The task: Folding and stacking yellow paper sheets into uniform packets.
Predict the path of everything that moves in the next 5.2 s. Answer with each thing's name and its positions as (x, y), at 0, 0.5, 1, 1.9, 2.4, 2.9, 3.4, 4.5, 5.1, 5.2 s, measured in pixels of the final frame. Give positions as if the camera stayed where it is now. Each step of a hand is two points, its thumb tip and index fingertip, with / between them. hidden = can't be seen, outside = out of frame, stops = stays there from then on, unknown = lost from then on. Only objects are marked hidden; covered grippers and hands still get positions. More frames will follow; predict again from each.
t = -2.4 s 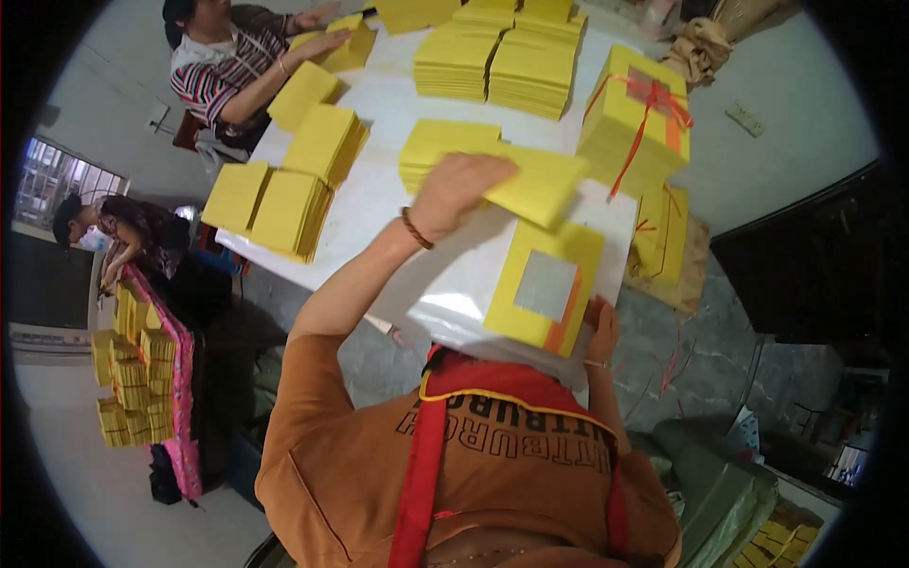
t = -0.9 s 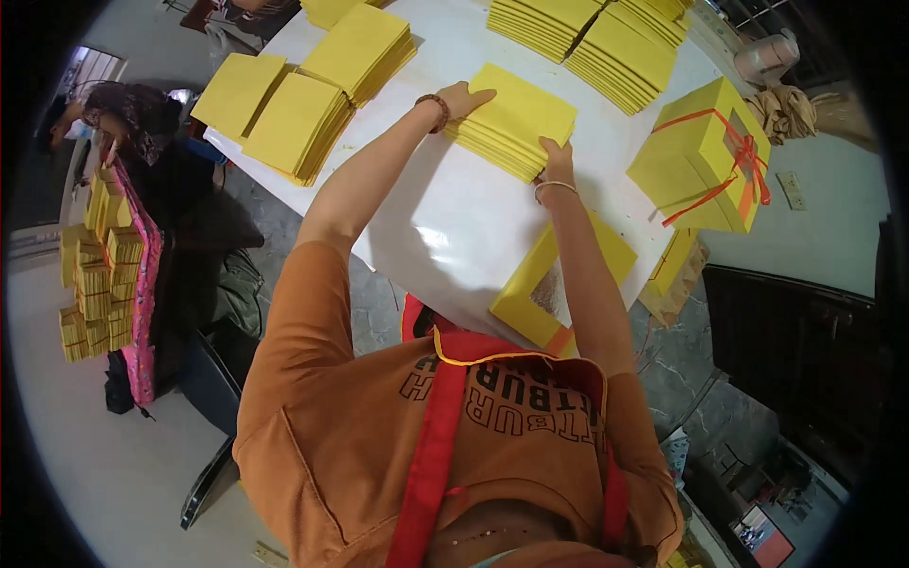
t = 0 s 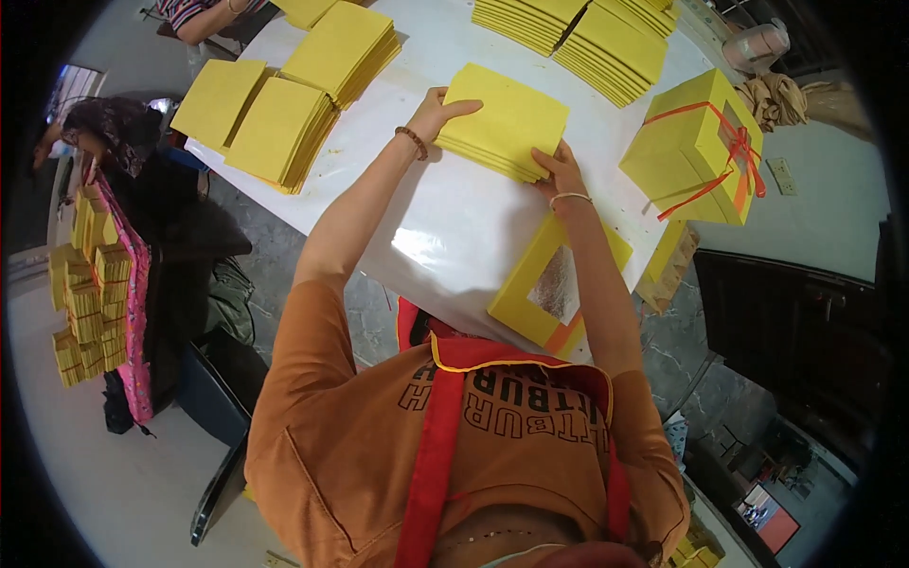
folded yellow paper packet: (504, 115) (484, 184) (486, 172) (559, 133) hidden hidden hidden hidden hidden hidden
stack of folded yellow paper packets: (501, 125) (481, 135) (481, 117) (523, 141) (542, 241) (524, 282) (524, 276) (508, 244) (522, 253) (520, 258)
left hand: (481, 108)/(457, 98) (453, 181)/(418, 106) (454, 164)/(422, 97) (451, 112)/(438, 74) (496, 179)/(499, 137) (497, 208)/(476, 161) (503, 200)/(476, 163) (508, 207)/(453, 136) (503, 202)/(474, 149) (501, 202)/(475, 154)
right hand: (533, 152)/(543, 135) (511, 206)/(532, 133) (510, 176)/(554, 101) (564, 160)/(541, 151) (554, 195)/(528, 180) (543, 213)/(515, 201) (532, 222)/(500, 209) (541, 204)/(513, 188) (532, 203)/(504, 188) (532, 206)/(502, 192)

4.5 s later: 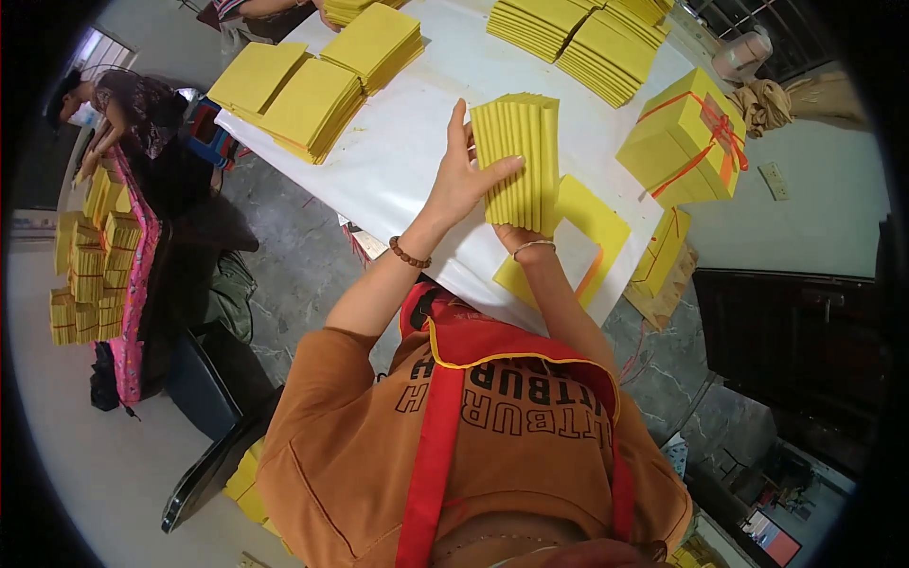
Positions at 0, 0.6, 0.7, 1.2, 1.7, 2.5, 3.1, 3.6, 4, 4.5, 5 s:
stack of folded yellow paper packets: (518, 162) (528, 167) (527, 169) (519, 175) (516, 181) (515, 182) (509, 186) (508, 185) (503, 181) (477, 148) (455, 161)
left hand: (516, 157)/(470, 106) (512, 153)/(488, 111) (511, 153)/(489, 114) (510, 156)/(465, 104) (504, 154)/(469, 112) (499, 148)/(474, 122) (491, 150)/(489, 123) (489, 146)/(485, 123) (484, 141)/(477, 118) (438, 173)/(415, 114) (424, 191)/(425, 147)
right hand: (545, 179)/(519, 164) (537, 178)/(511, 163) (536, 181)/(509, 166) (530, 186)/(503, 169) (525, 188)/(500, 170) (524, 196)/(497, 178) (516, 202)/(491, 186) (513, 202)/(487, 190) (513, 200)/(486, 187) (507, 164)/(510, 138) (487, 204)/(494, 150)

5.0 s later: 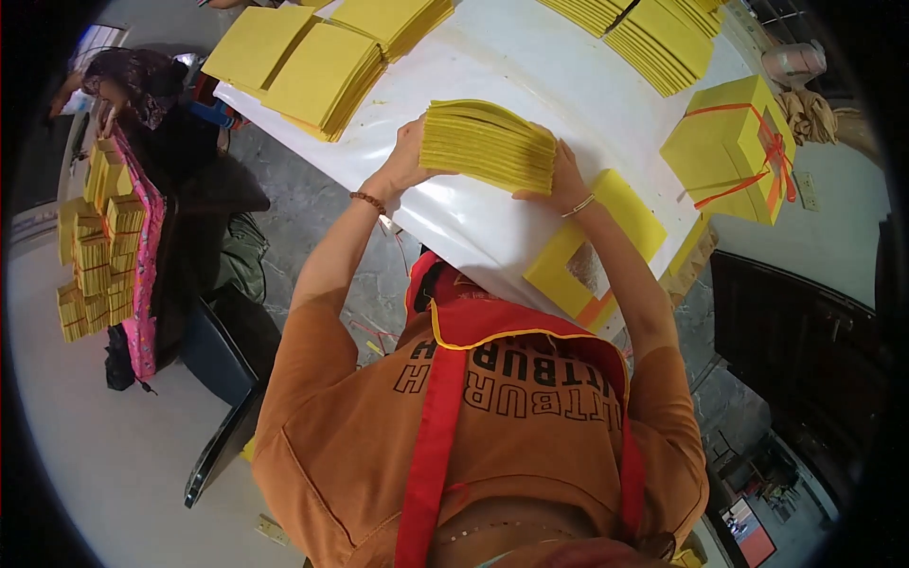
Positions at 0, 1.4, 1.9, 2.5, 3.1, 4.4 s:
folded yellow paper packet: hidden (498, 107) (498, 107) (514, 94) (519, 105) (487, 96)
left hand: (451, 172)/(453, 123) (500, 144)/(510, 117) (495, 135)/(516, 116) (474, 102)/(478, 89) (480, 120)/(491, 107) (430, 86)/(389, 55)
right hand: (519, 188)/(532, 133) (554, 116)/(516, 137) (546, 135)/(526, 133) (538, 140)/(546, 128) (540, 108)/(520, 116) (535, 118)/(541, 97)

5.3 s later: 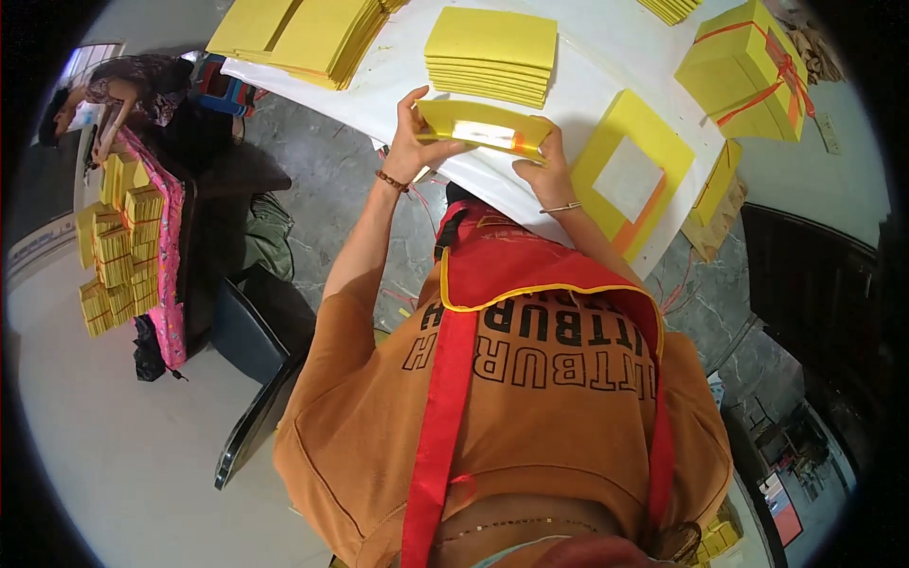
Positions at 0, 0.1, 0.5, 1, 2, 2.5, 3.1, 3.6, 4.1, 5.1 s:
folded yellow paper packet: (483, 129) (482, 123) (483, 121) (483, 130) (484, 133) (485, 100) (500, 37) (506, 34) (496, 44) (495, 84)
left hand: (462, 145)/(426, 90) (460, 130)/(429, 86) (453, 109)/(442, 96) (452, 112)/(443, 113) (445, 116)/(429, 113) (438, 92)/(425, 64) (464, 27)/(437, 6) (473, 24)/(448, 24) (470, 33)/(461, 48) (465, 66)/(448, 37)
right hand: (515, 163)/(527, 123) (515, 158)/(529, 117) (517, 150)/(523, 120) (508, 138)/(534, 109) (472, 196)/(474, 149) (519, 132)/(552, 90) (536, 54)/(558, 39) (538, 50)/(556, 41) (514, 63)/(545, 50) (526, 95)/(574, 50)

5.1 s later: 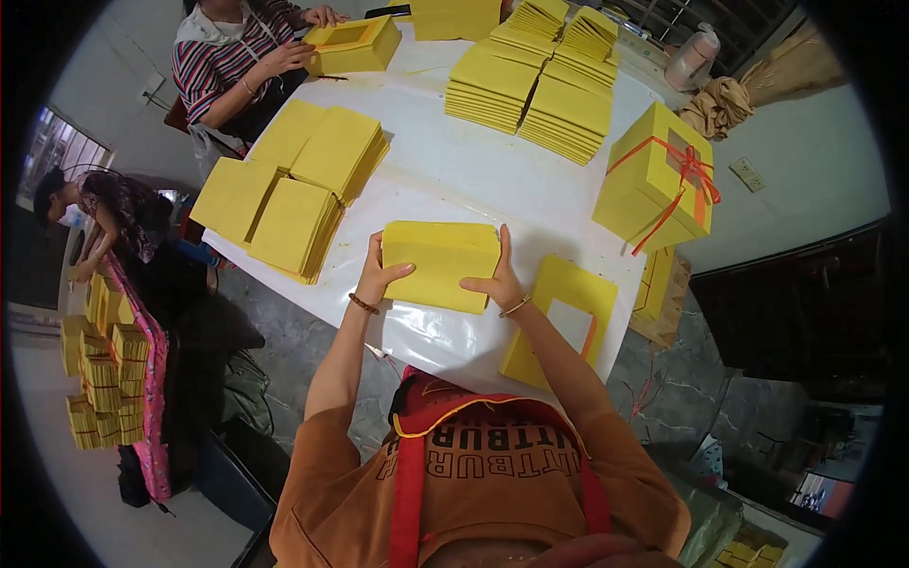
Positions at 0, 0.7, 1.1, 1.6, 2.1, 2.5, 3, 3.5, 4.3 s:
folded yellow paper packet: (439, 277) (447, 269) (453, 256) (460, 242) (459, 251) (459, 258) (494, 275) (497, 264) outside
stack of folded yellow paper packets: (440, 263) (416, 232) (426, 244) (430, 220) (429, 228) (426, 228) (521, 284) (588, 318) outside
left hand: (413, 264)/(396, 233) (413, 255)/(388, 205) (421, 285)/(409, 222) (392, 241)/(360, 205) (452, 279)/(401, 204) (450, 262)/(420, 220) (489, 272)/(473, 237) (482, 264)/(471, 245) outside/(504, 8)
right hand: (465, 282)/(501, 225) (537, 247)/(508, 217) (469, 286)/(495, 227) (471, 271)/(474, 245) (486, 282)/(487, 231) (458, 284)/(459, 240) (507, 279)/(520, 246) (515, 266)/(525, 235) (608, 325)/(612, 318)

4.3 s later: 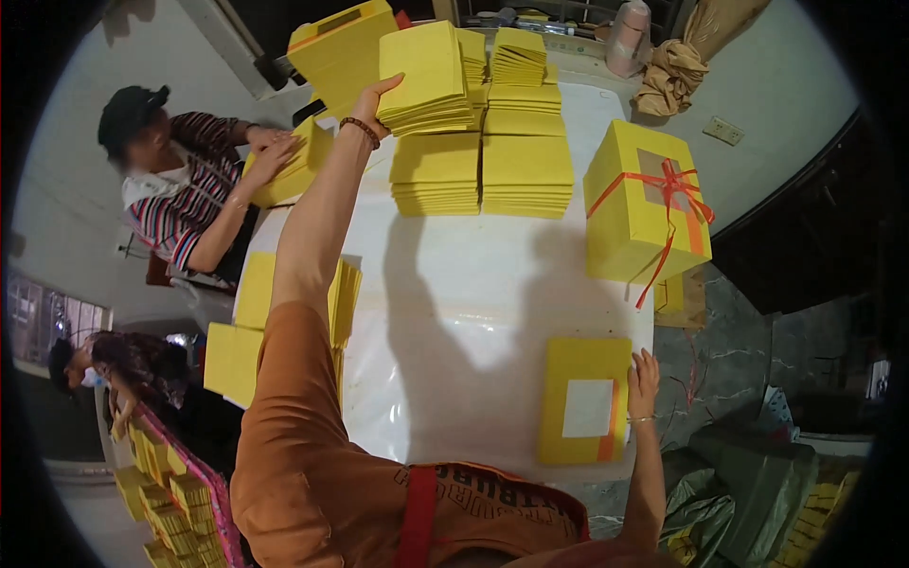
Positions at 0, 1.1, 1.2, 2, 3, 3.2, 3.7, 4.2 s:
folded yellow paper packet: (419, 65) (453, 87) (453, 86) (449, 88) hidden hidden hidden hidden
stack of folded yellow paper packets: (425, 80) (452, 100) (452, 99) (449, 99) hidden hidden hidden hidden
left hand: (401, 76)/(413, 81) (441, 87)/(445, 96) (440, 86)/(445, 95) (435, 89)/(438, 97) (513, 291)/(509, 274) (543, 391)/(528, 369) (550, 412)/(535, 387) (575, 459)/(597, 437)
right hand: (633, 369)/(636, 359) (632, 385)/(637, 368) (632, 384)/(637, 368) (631, 384)/(635, 369) (630, 369)/(628, 352) (635, 364)/(628, 350) (614, 392)/(621, 368) (646, 399)/(629, 383)

